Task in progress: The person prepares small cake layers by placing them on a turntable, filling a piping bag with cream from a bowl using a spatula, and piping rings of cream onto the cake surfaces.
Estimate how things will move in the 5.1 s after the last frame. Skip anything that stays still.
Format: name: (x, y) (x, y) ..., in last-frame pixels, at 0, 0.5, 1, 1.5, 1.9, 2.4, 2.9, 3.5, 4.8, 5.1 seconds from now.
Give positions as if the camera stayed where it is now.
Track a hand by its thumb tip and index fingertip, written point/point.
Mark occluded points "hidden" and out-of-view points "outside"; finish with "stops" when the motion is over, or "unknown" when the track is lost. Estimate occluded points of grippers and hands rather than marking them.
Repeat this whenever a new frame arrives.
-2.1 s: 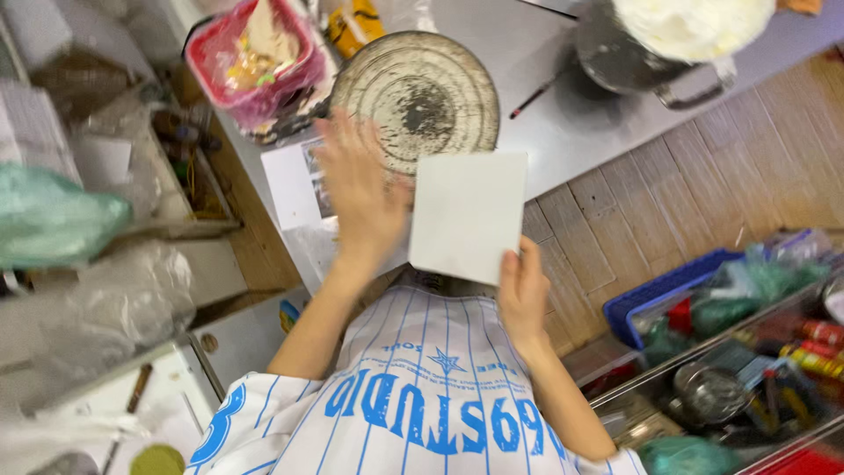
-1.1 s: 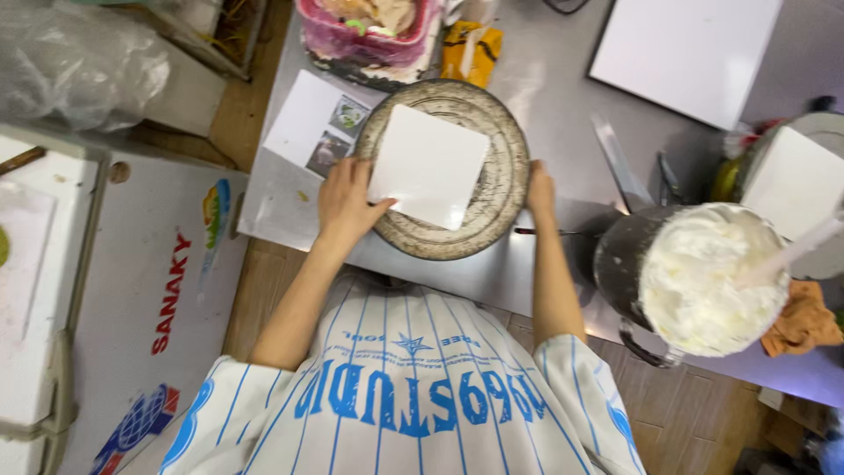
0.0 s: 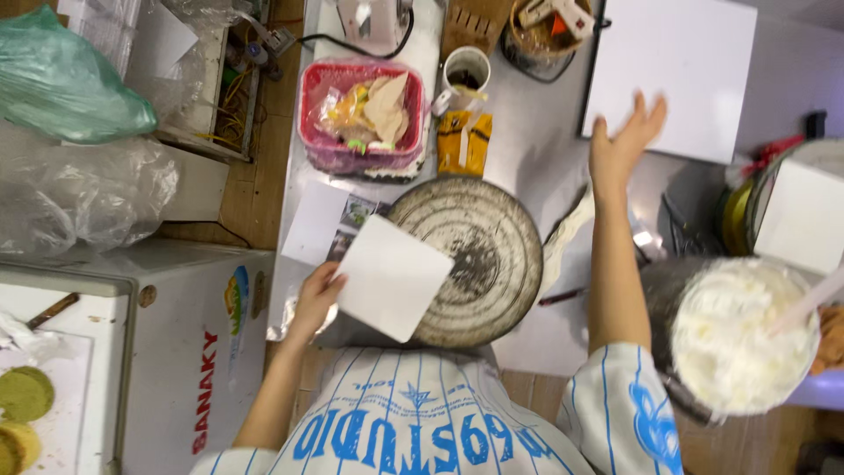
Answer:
white square cake board: (393, 277) (368, 305) (373, 287) (321, 252) (302, 246) (297, 250) (315, 250) (441, 250) (485, 258) (465, 245)
plastic piping bag with cream: (567, 235) (567, 235) (567, 235) (567, 235) (567, 235) (567, 235) (567, 235) (567, 235) (567, 235) (636, 224)
white hot glue gun: (554, 13) (552, 14) (572, 7) (592, 86) (513, 232) (505, 233) (574, 166) (574, 37) stops
left hand: (345, 276)/(346, 269) (321, 304)/(324, 298) (327, 285)/(331, 278) (278, 272)/(280, 265) (255, 274)/(260, 269) (248, 280)/(254, 275) (269, 273)/(272, 270) (388, 258)/(380, 231) (527, 271)/(531, 228) (527, 273)/(529, 230)
right hand: (598, 122)/(640, 95) (564, 32)/(581, 15) (575, 30)/outside (588, 120)/(603, 111) (513, 256)/(522, 234) (505, 245)/(525, 229) (575, 174)/(578, 162) (575, 75)/(588, 46) (526, 284)/(547, 243) (577, 240)/(615, 230)

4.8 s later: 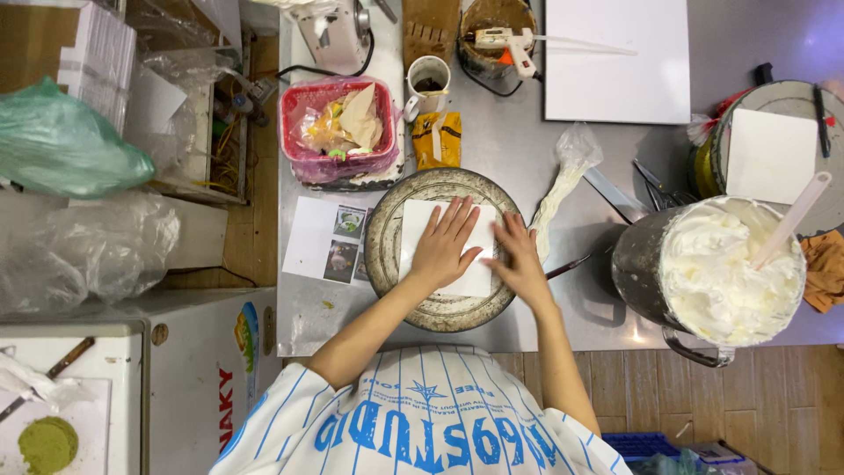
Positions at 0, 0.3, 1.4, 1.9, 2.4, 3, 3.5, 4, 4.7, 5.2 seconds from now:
white square cake board: (448, 248) (427, 238) stops
plastic piping bag with cream: (559, 189) (567, 188) (528, 244) (493, 246) (507, 252) (388, 234) (238, 347) (220, 353) (132, 359) outside
round green cake layer: outside outside outside outside outside outside outside (66, 452) outside (54, 454)
left hand: (482, 247)/(477, 206) (482, 249)/(476, 208) (336, 290)/(335, 273) (304, 306)/(307, 293) (306, 312)/(310, 303) (283, 350)/(282, 339) outside (95, 412)/(55, 425) (55, 464)/outside (56, 466)/(47, 466)
right hand: (485, 261)/(497, 221) (531, 219)/(564, 205) (468, 236)/(460, 257) (425, 205)/(420, 226) (427, 205)/(431, 231) (338, 302)/(350, 319) (295, 376)/(320, 368) (266, 380)/(294, 374) (197, 405)/(211, 390) (59, 437)/(60, 419)

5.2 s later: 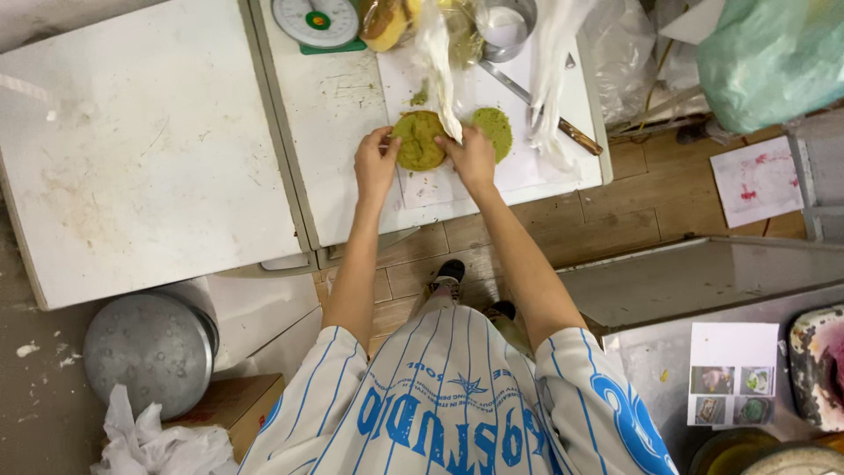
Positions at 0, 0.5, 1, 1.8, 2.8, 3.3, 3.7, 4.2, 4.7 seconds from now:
plastic piping bag with cream: (439, 73) (498, 148) (762, 381) outside outside outside outside outside (622, 428)
round green cake layer: (419, 140) (460, 202) (686, 374) outside outside outside outside stops
left hand: (398, 138)/(390, 126) (437, 195)/(438, 183) (658, 349)/(668, 334) (759, 467)/(785, 454) outside outside outside outside (641, 424)/(632, 425)
right hand: (438, 140)/(449, 130) (479, 206)/(485, 201) (687, 394)/(689, 392) outside outside outside outside outside (632, 451)/(627, 447)

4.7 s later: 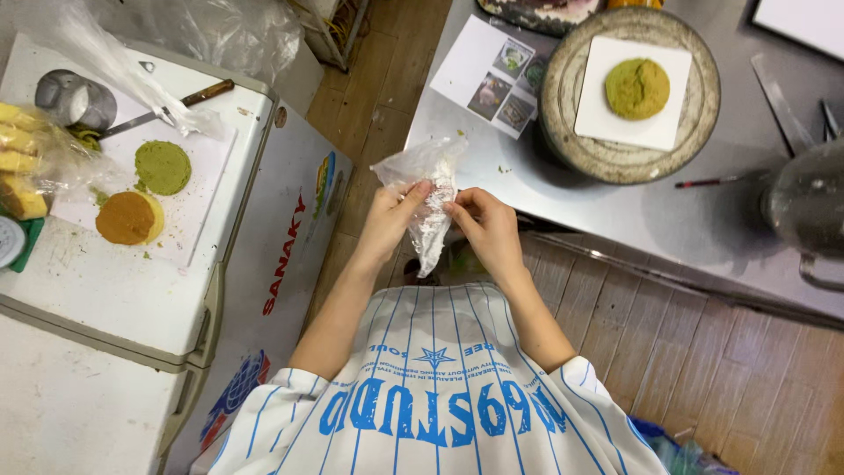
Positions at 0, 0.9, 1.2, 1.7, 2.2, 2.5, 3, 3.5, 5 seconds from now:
plastic piping bag with cream: (429, 205) (549, 313) (659, 367) (777, 397) (801, 344) (796, 274) (770, 212) (743, 180) (753, 153)
left hand: (424, 187)/(437, 194) (544, 282)/(551, 289) (618, 336)/(632, 328) (719, 321)/(762, 354) (755, 357)/(762, 312) (803, 295)/(787, 214) (818, 201)/(770, 132) (801, 184)/(755, 134) (783, 174)/(768, 135)
right hand: (451, 209)/(455, 211) (584, 306)/(569, 302) (729, 370)/(725, 358) outside outside outside outside outside outside

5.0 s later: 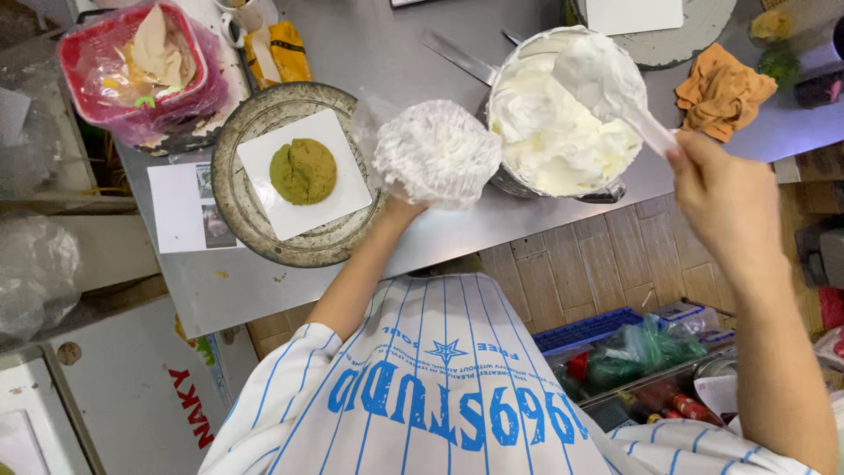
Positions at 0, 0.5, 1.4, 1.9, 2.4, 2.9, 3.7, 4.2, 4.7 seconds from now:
plastic piping bag with cream: (433, 153) (386, 179) (472, 140) (361, 116) (333, 134) (406, 168) (342, 183) (441, 196) (341, 194)
pale pink spatula: (640, 119) (553, 165) (627, 139) (711, 108) (562, 197) (547, 145) (536, 176) (530, 196) (593, 144)
left hand: (459, 161)/(439, 125) (426, 197)/(406, 157) (499, 160)/(498, 141) (409, 137)/(397, 114) (390, 140)/(372, 117) (430, 161)/(414, 117) (363, 181)/(311, 125) (472, 196)/(442, 118) (375, 186)/(301, 108)
right hand: (670, 147)/(674, 141) (578, 170)/(565, 183) (561, 171)/(571, 175) (748, 118)/(737, 126) (581, 205)/(580, 216) (618, 188)/(597, 155) (577, 175)/(581, 174) (597, 212)/(567, 196) (650, 152)/(640, 146)

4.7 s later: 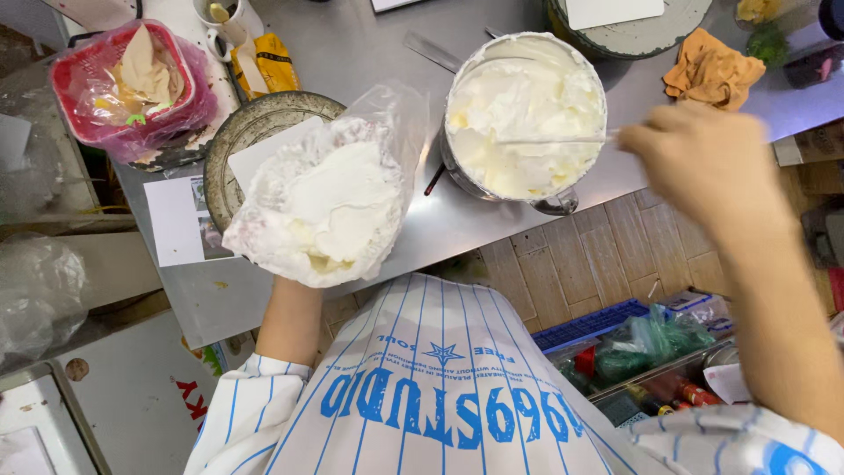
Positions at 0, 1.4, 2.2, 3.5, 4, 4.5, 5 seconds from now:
plastic piping bag with cream: (327, 198) (437, 150) (424, 125) (454, 129) (452, 158) (428, 205) (453, 185)
pale pink spatula: (567, 140) (561, 157) stops
left hand: (358, 189)/(286, 117) (432, 241)/(328, 84) (431, 193)/(443, 188) (389, 137)/(371, 120) (439, 186)/(395, 121) (439, 217)/(411, 159) (440, 197)/(417, 119)
right hand: (631, 146)/(622, 141) (424, 209)/(445, 152) (410, 214)/(417, 172) (439, 208)/(451, 179) (438, 239)/(451, 210) (428, 242)/(436, 174) (416, 234)/(412, 172)

